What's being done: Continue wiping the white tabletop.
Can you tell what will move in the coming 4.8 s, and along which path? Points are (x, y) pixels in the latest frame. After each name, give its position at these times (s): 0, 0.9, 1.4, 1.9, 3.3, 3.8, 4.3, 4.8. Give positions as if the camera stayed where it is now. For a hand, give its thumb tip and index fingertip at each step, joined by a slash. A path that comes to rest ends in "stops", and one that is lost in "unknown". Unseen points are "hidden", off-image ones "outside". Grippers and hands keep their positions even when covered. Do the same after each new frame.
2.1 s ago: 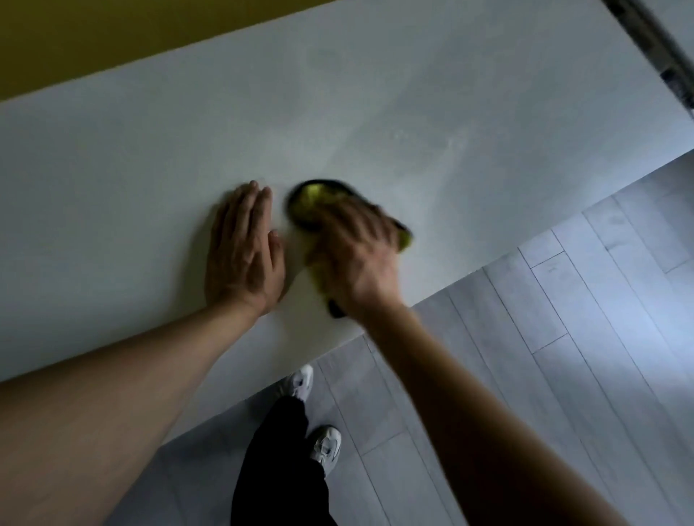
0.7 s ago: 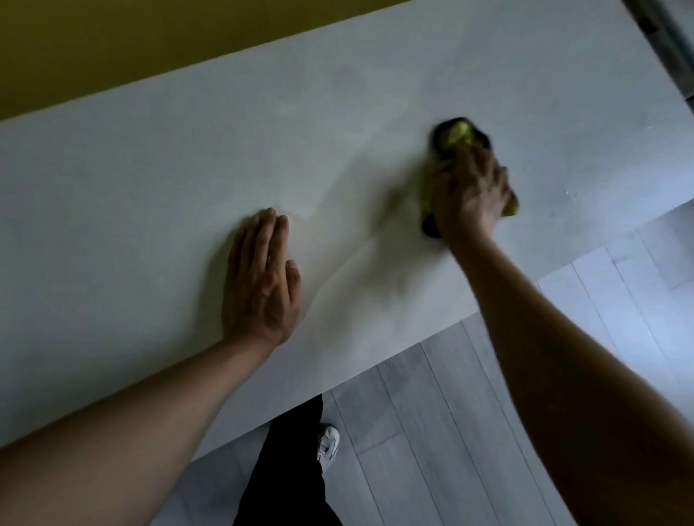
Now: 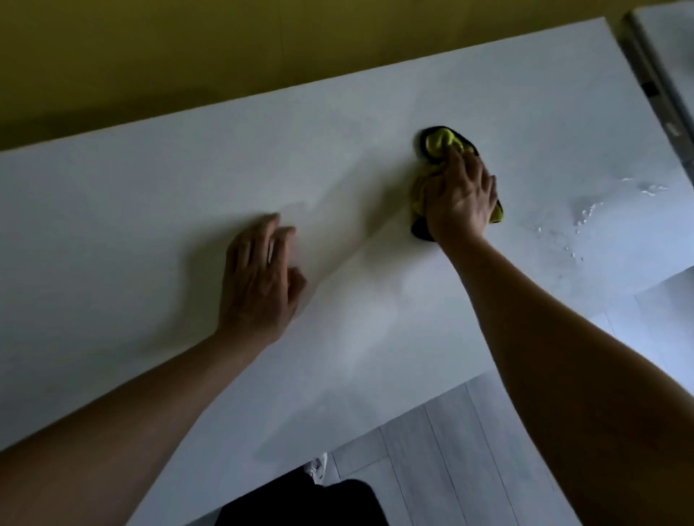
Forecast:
yellow and black cleaning cloth: (453, 182) (419, 126) (378, 99) (263, 126) (385, 285) (460, 311) (638, 243) (497, 249)
left hand: (286, 265)/(281, 228) (263, 212)/(249, 169) (254, 212)/(232, 178) (252, 213)/(232, 177) (283, 217)/(283, 187) (395, 254)/(387, 222) (460, 249)/(451, 208) (457, 243)/(449, 206)
right hand: (441, 179)/(456, 150) (403, 126)/(415, 101) (363, 94)/(363, 68) (244, 131)/(239, 99) (369, 301)/(375, 265) (449, 322)/(450, 284) (629, 239)/(637, 211) (483, 260)/(475, 230)

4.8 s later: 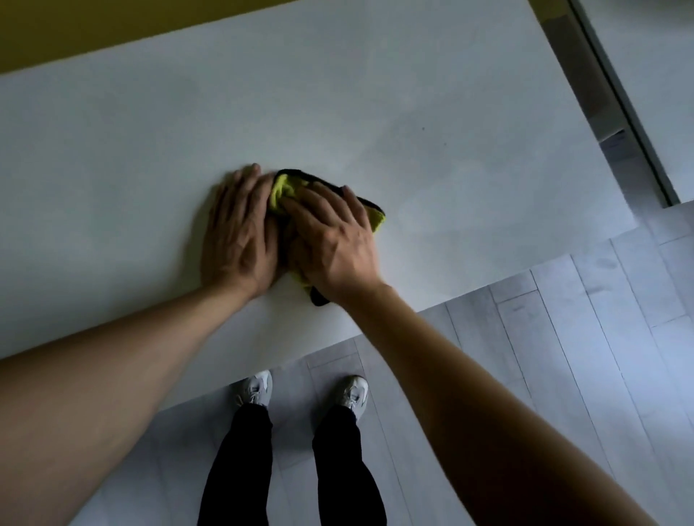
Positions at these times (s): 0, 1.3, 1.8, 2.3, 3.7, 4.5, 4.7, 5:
yellow and black cleaning cloth: (319, 222) (378, 124) (399, 72) (287, 73) (331, 29) outside (392, 31) (520, 10)
left hand: (267, 215)/(263, 174) (264, 211)/(247, 170) (261, 196)/(251, 161) (246, 90)/(231, 58) (252, 97)/(248, 56) (376, 92)/(370, 54) (370, 93)/(356, 61) (371, 89)/(362, 59)
right hand: (293, 234)/(293, 201) (355, 131)/(362, 97) (383, 67)/(394, 38) (262, 85)/(264, 53) (319, 36)/(317, 13) outside (372, 37)/(372, 13) (508, 6)/outside

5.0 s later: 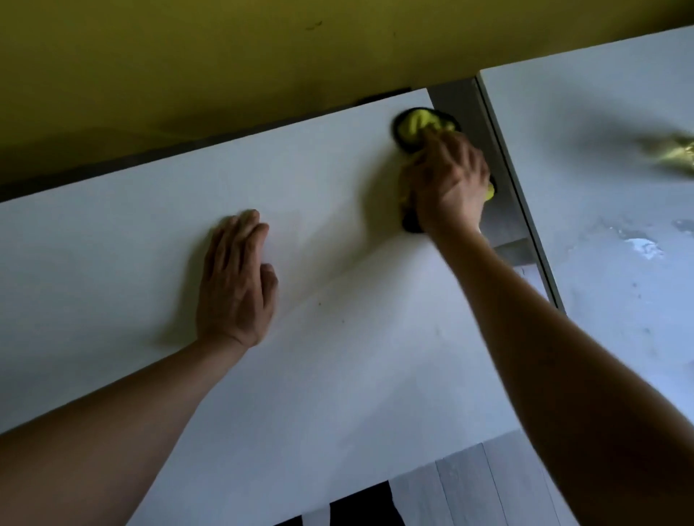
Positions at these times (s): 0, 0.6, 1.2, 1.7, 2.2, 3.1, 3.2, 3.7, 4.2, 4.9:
yellow and black cleaning cloth: (438, 165) (359, 236) (312, 309) (481, 311) (409, 368) (524, 403) (523, 389) (483, 316) (430, 186) (439, 170)
left hand: (262, 263)/(257, 223) (259, 263)/(258, 226) (260, 260)/(259, 225) (258, 263)/(260, 226) (268, 267)/(266, 228) (369, 352)/(388, 316) (369, 350)/(387, 315) (365, 348)/(374, 308) (368, 277)/(368, 243) (377, 250)/(381, 201)
right hand: (422, 165)/(432, 137) (339, 248)/(343, 212) (274, 325)/(283, 287) (462, 310)/(480, 276) (387, 376)/(398, 337) (508, 406)/(520, 369) (523, 394)/(540, 358) (464, 316)/(492, 274) (417, 178)/(432, 146) (446, 146)/(453, 151)

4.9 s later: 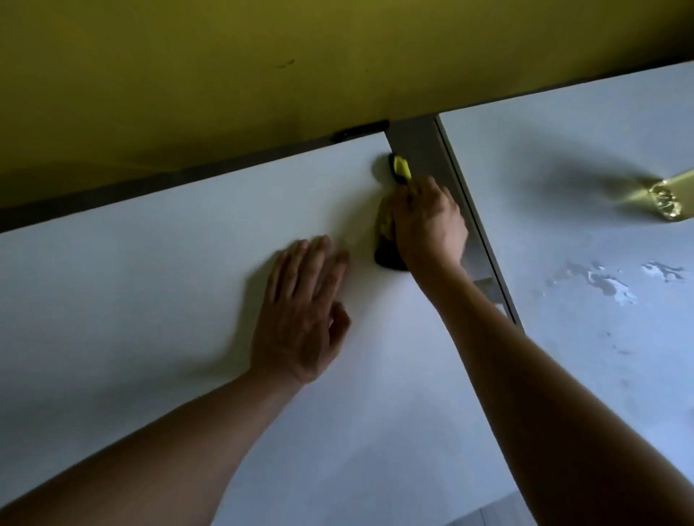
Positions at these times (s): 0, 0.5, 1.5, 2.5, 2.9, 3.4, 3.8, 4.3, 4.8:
yellow and black cleaning cloth: (399, 215) (378, 164) (402, 225) (444, 333) (469, 406) (446, 329) (489, 460) (393, 522) (477, 467)
left hand: (333, 302)/(337, 249) (331, 296)/(335, 243) (334, 302)/(338, 251) (351, 449)/(356, 390) (348, 446)/(354, 387) (351, 449)/(354, 388) (347, 450)/(355, 393) (347, 458)/(355, 398) (182, 518)/(218, 450)
right hand: (404, 191)/(413, 195) (387, 137)/(389, 138) (414, 210)/(420, 199) (461, 322)/(457, 309) (482, 396)/(486, 377) (456, 316)/(459, 297) (517, 458)/(522, 442) outside (501, 490)/(519, 487)

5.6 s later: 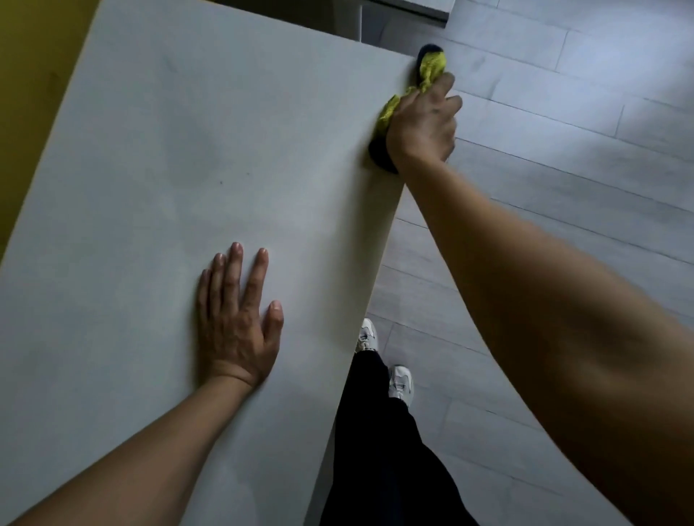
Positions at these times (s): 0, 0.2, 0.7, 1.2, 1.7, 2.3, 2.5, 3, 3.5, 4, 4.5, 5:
yellow and black cleaning cloth: (408, 106) (385, 184) (393, 161) (351, 298) (377, 214) (338, 347) (359, 276) (323, 399) (333, 370) outside (322, 408) outside
left hand: (272, 298)/(254, 252) (273, 299)/(255, 252) (273, 297)/(254, 251) (273, 301)/(254, 253) (273, 305)/(256, 255) (262, 439)/(258, 388) outside/(235, 476) outside/(233, 483) outside/(235, 479) outside/(233, 479) outside/(231, 481) outside/(231, 486)
right hand: (422, 92)/(443, 84) (392, 177)/(416, 160) (402, 145)/(425, 141) (359, 293)/(379, 279) (389, 204)/(410, 201) (344, 338)/(368, 326) (364, 267)/(391, 257) (327, 396)/(352, 379) (342, 372)/(362, 352) outside (332, 411)/(354, 391) outside

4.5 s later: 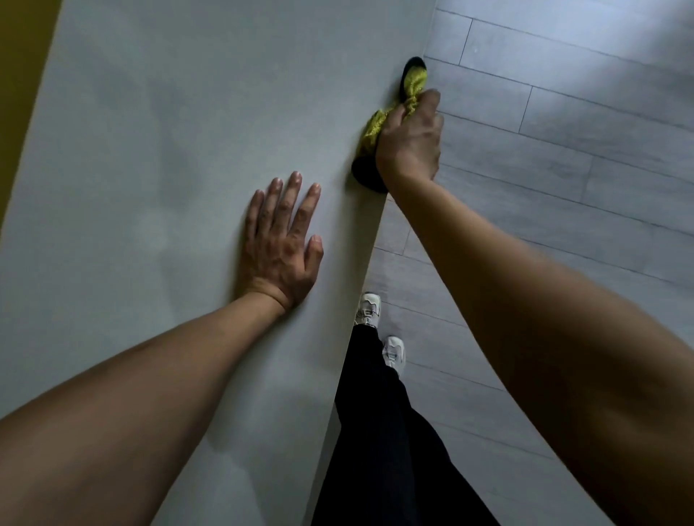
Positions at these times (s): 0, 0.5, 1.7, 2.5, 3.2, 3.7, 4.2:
yellow and black cleaning cloth: (390, 123) (350, 289) (322, 380) (304, 461) outside (305, 443) (291, 497)
left hand: (315, 234)/(310, 184) (308, 232)/(311, 186) (221, 496)/(214, 448) (224, 494)/(214, 450) (221, 495)/(211, 457) (223, 502)/(213, 458) outside
right hand: (404, 107)/(421, 101) (358, 272)/(376, 260) (327, 375)/(348, 357) (309, 456)/(329, 434) outside/(307, 509) (309, 449)/(332, 423) (293, 508)/(318, 479)

